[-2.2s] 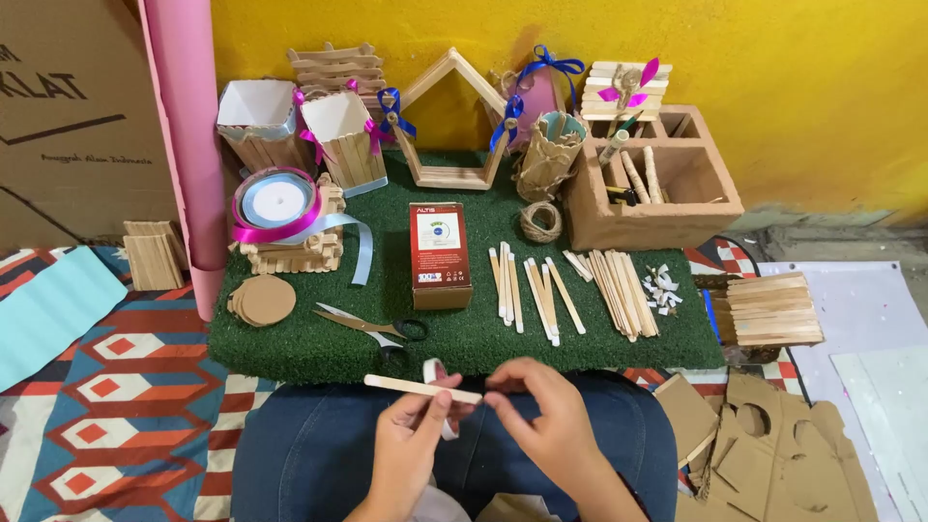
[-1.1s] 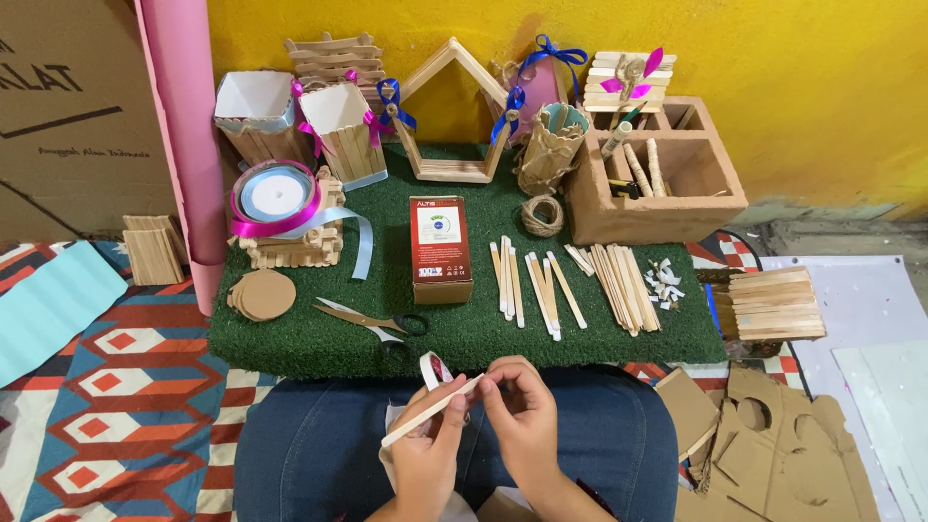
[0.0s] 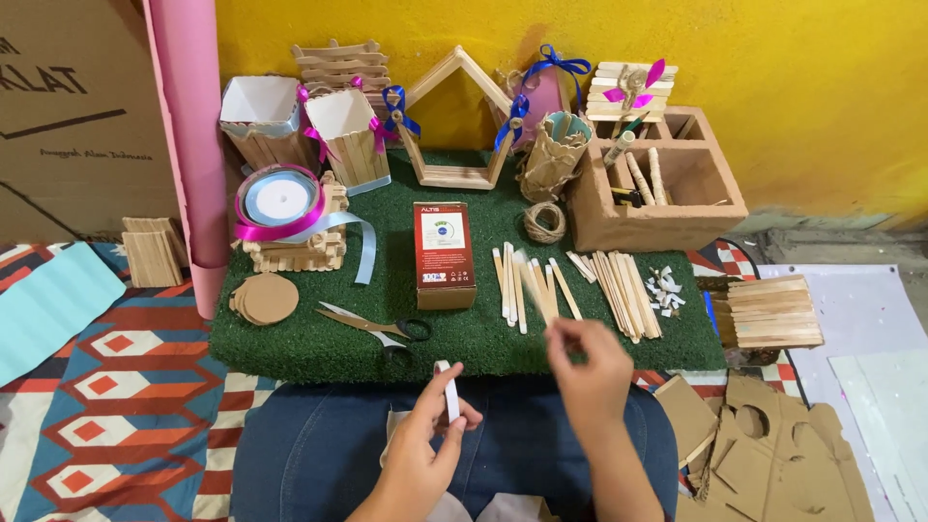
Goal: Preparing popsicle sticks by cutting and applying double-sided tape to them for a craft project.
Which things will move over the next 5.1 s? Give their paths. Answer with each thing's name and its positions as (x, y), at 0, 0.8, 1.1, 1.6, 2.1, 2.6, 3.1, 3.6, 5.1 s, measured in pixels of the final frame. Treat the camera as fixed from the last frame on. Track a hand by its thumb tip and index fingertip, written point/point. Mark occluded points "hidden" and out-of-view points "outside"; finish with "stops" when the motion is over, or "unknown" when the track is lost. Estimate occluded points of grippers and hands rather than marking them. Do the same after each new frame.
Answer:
roll of white double-sided tape: (450, 393) (428, 388) (421, 388) (426, 395) (382, 425) (360, 421) (378, 415) (426, 413) (397, 432)
black-handled scissors: (378, 331) (378, 331) (378, 331) (378, 331) (374, 328) (375, 330) (439, 374) (478, 408) (466, 369)
left hand: (459, 427)/(458, 370) (451, 445)/(440, 368) (450, 438)/(436, 371) (444, 440)/(437, 382) (373, 423)/(378, 401) (354, 420)/(356, 399) (373, 414)/(377, 381) (425, 413)/(432, 374) (382, 450)/(395, 401)
right hand: (553, 338)/(556, 325) (451, 419)/(450, 388) (447, 421)/(447, 402) (444, 422)/(435, 411) (394, 360)/(382, 334) (406, 347)/(402, 327) (453, 420)/(438, 368) (485, 474)/(494, 415) (480, 396)/(489, 357)

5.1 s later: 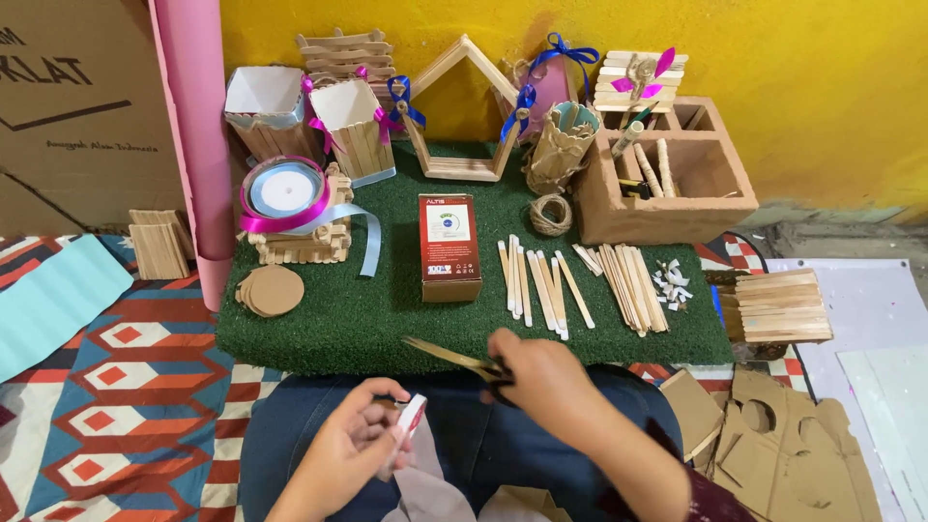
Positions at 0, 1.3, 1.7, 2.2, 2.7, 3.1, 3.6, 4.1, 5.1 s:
roll of white double-sided tape: (406, 428) (444, 428) (465, 439) (440, 423) (472, 395) (460, 397) (460, 397) (457, 395) (444, 385)
black-handled scissors: (476, 365) (403, 319) stops
wooden popsicle stick: hidden hidden hidden hidden (510, 378) (482, 434) (488, 426) (485, 436) (488, 413)
left hand: (391, 445)/(405, 397) (433, 411)/(435, 376) (456, 414)/(428, 360) (441, 421)/(454, 388) (486, 398)/(483, 352) (482, 426)/(493, 407) (486, 443)/(496, 419) (484, 436)/(492, 411) (484, 432)/(492, 402)
right hand: (489, 393)/(499, 355) (458, 380)/(459, 371) (509, 393)/(507, 388) (651, 326)/(666, 311) (548, 412)/(556, 375) (538, 397)/(536, 388) (519, 401)/(514, 394) (504, 389)/(501, 389) (493, 390)/(499, 373)

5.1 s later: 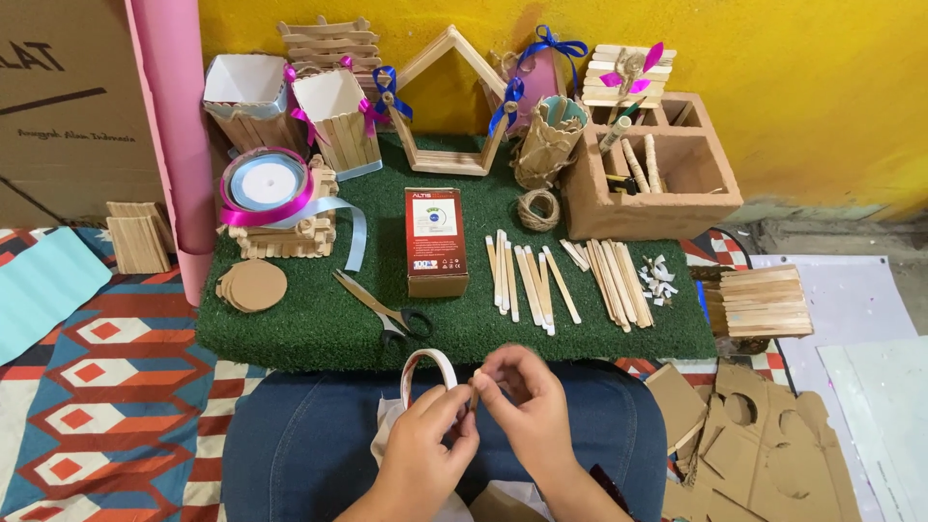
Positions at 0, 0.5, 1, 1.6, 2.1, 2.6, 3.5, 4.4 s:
roll of white double-sided tape: (429, 381) (443, 398) (415, 379) (404, 377) (387, 387) (384, 395) (377, 411) (388, 432)
black-handled scissors: (386, 313) (386, 313) (386, 313) (386, 313) (386, 313) (386, 313) (425, 376) (455, 409)
wooden popsicle stick: (473, 409) (476, 430) (497, 318) (485, 314) stops
left hand: (469, 428)/(478, 397) (473, 428)/(477, 403) (437, 403)/(435, 343) (438, 411)/(415, 342) (417, 424)/(400, 360) (403, 420)/(401, 377) (373, 403)/(380, 374) (392, 426)/(402, 398)
right hand: (478, 386)/(484, 368) (482, 382)/(478, 372) (505, 347)/(512, 322) (440, 390)/(436, 378) (417, 397)/(414, 376) (399, 408)/(393, 398) (454, 408)/(419, 362) (469, 457)/(471, 412)

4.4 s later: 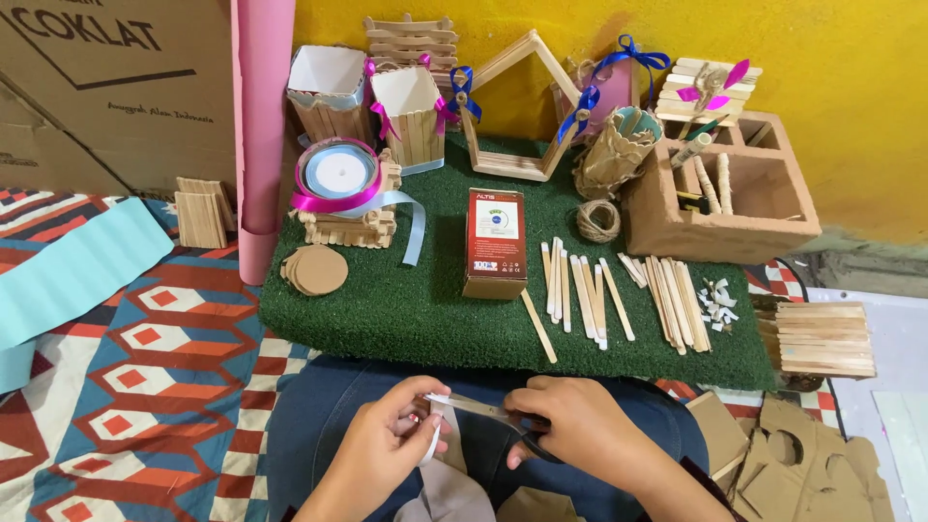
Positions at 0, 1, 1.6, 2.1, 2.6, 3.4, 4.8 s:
roll of white double-sided tape: (432, 431) (443, 437) (443, 440) (444, 439) (444, 440) (414, 426) (487, 438)
black-handled scissors: (500, 415) (506, 423) (508, 424) (508, 422) (508, 423) (455, 329) (433, 313)
left hand: (436, 425)/(447, 398) (444, 437)/(459, 408) (444, 438)/(458, 409) (445, 438)/(459, 409) (447, 438)/(461, 411) (407, 409)/(416, 388) (486, 429)/(446, 353)
right hand: (511, 466)/(515, 420) (526, 473)/(523, 426) (525, 476)/(527, 431) (526, 476)/(527, 429) (525, 473)/(523, 427) (461, 365)/(484, 336) (512, 383)/(515, 381)

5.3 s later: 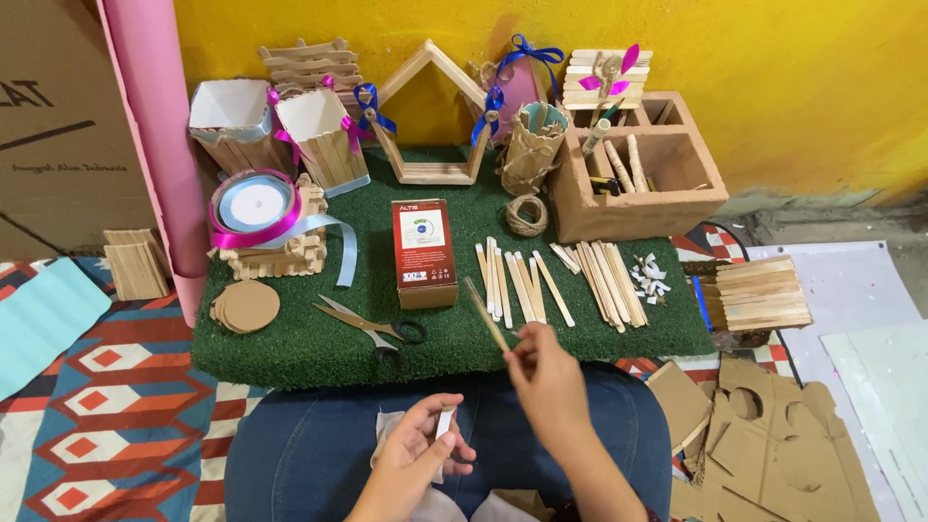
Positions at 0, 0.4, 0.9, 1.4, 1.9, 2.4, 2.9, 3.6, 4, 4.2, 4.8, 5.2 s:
roll of white double-sided tape: (442, 438) (452, 404) (437, 384) (444, 387) (445, 387) (440, 392) (445, 395) (411, 383) (418, 420) (398, 427) (366, 431) (374, 423)
black-handled scissors: (373, 328) (373, 328) (373, 328) (373, 328) (373, 328) (373, 328) (373, 328) (373, 328) (373, 328) (373, 328) (403, 368) (454, 407)
wooden popsicle stick: (489, 319) (421, 416) (417, 408) (423, 415) (419, 423) (546, 299) (528, 291) stops
left hand: (451, 439)/(457, 399) (454, 413)/(467, 397) (456, 402)/(461, 378) (464, 407)/(465, 384) (462, 412)/(466, 391) (447, 413)/(436, 361) (454, 428)/(434, 360) (442, 440)/(427, 370) (424, 449)/(418, 377) (397, 439)/(399, 395) (361, 419)/(367, 392) (371, 422)/(378, 392)
right hand: (511, 361)/(520, 336) (489, 431)/(487, 406) (483, 412)/(481, 410) (484, 412)/(482, 406) (478, 404)/(502, 383) (557, 330)/(564, 315) (531, 337)/(536, 327) (441, 413)/(441, 389) (416, 421)/(416, 414) (406, 374)/(405, 367) (435, 391)/(418, 361) (453, 475)/(463, 411)

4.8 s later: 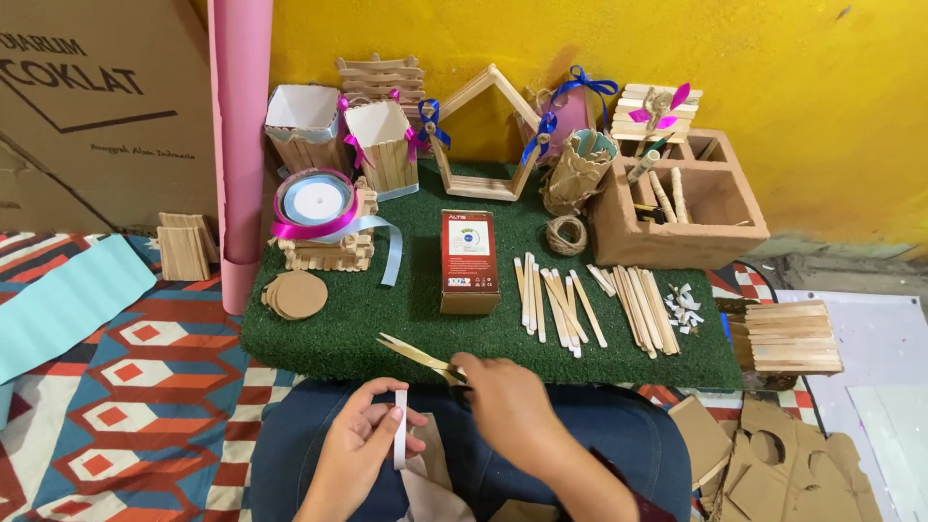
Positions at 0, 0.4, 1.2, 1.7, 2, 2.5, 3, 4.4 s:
roll of white double-sided tape: (400, 426) (409, 419) (437, 442) (439, 442) (437, 443) (429, 447) (381, 418) (443, 418)
black-handled scissors: (442, 368) (489, 412) (489, 432) (491, 432) (490, 431) (470, 428) (405, 324) (410, 322)
left hand: (397, 414)/(404, 389) (407, 418)/(415, 389) (439, 444)/(451, 419) (440, 446)/(454, 422) (441, 445)/(454, 422) (421, 456)/(438, 415) (366, 405)/(371, 380) (443, 415)/(444, 370)
right hand: (471, 395)/(458, 364) (485, 478)/(496, 417) (499, 472)/(505, 447) (499, 492)/(509, 450) (499, 487)/(506, 448) (498, 472)/(492, 419) (433, 338)/(427, 310) (669, 335)/(684, 329)

